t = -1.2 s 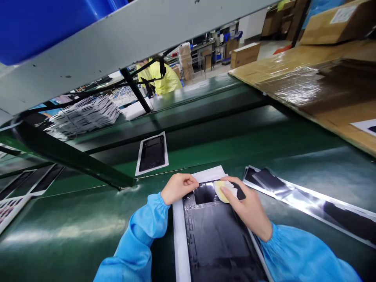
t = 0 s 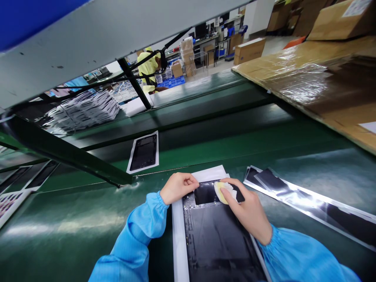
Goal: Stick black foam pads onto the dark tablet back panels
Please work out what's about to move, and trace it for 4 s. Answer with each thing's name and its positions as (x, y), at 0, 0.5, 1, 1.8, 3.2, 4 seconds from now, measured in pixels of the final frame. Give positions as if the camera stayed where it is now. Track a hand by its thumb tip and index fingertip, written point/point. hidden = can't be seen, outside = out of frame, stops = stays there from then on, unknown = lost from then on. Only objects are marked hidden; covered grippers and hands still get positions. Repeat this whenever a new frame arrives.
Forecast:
yellow and black pressing tool wrapped in white tape: (227, 192) (227, 192) (227, 193) (226, 194) (225, 189) (261, 194)
left hand: (198, 185)/(197, 188) (197, 186)/(197, 188) (198, 186)/(197, 188) (197, 189)/(198, 186) (196, 218)/(200, 202) (222, 203)/(220, 191)
right hand: (222, 188)/(220, 184) (222, 188)/(220, 185) (222, 189)/(219, 185) (222, 190)/(219, 185) (215, 184)/(213, 180) (257, 187)/(253, 182)

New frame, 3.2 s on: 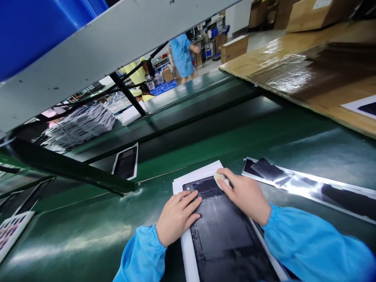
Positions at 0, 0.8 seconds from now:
yellow and black pressing tool wrapped in white tape: (224, 183) (258, 183)
left hand: (200, 215)/(202, 199) (223, 197)/(220, 186)
right hand: (214, 179)/(211, 176) (252, 176)/(249, 172)

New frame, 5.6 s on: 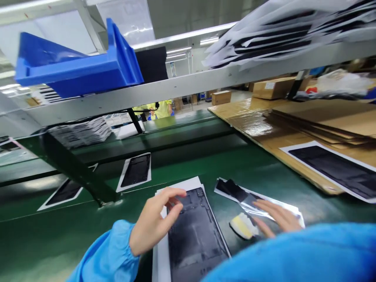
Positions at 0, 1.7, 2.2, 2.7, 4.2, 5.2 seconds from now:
black foam pad: hidden (238, 182) (219, 191) (202, 202) (188, 198) (187, 199)
yellow and black pressing tool wrapped in white tape: (244, 226) (246, 223) (244, 224) (210, 219) (200, 191) (200, 193)
left hand: (178, 205)/(185, 196) (234, 177)/(235, 182) (225, 205)/(230, 197) (189, 199)/(191, 194) (177, 196)/(182, 195) (178, 196)/(182, 195)
right hand: (254, 218)/(252, 205) (240, 215)/(239, 219) (240, 213)/(231, 221) (210, 213)/(208, 218) (199, 193)/(199, 189) (200, 194)/(200, 191)

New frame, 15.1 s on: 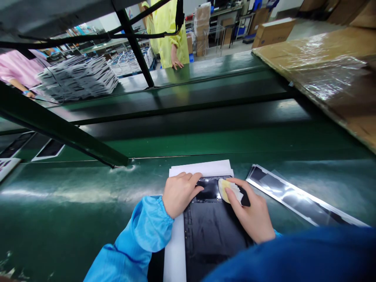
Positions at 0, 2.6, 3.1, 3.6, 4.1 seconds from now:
dark tablet back panel on white sheet: (217, 230) (216, 216) (199, 154) (161, 134) (163, 139)
black foam pad: (209, 189) (218, 181) (207, 124) hidden hidden
yellow and black pressing tool wrapped in white tape: (232, 192) hidden hidden (293, 236) (300, 238)
left hand: (200, 186)/(199, 178) (203, 163)/(203, 148) (175, 147)/(179, 146) (187, 128)/(187, 125) (285, 201)/(293, 199)

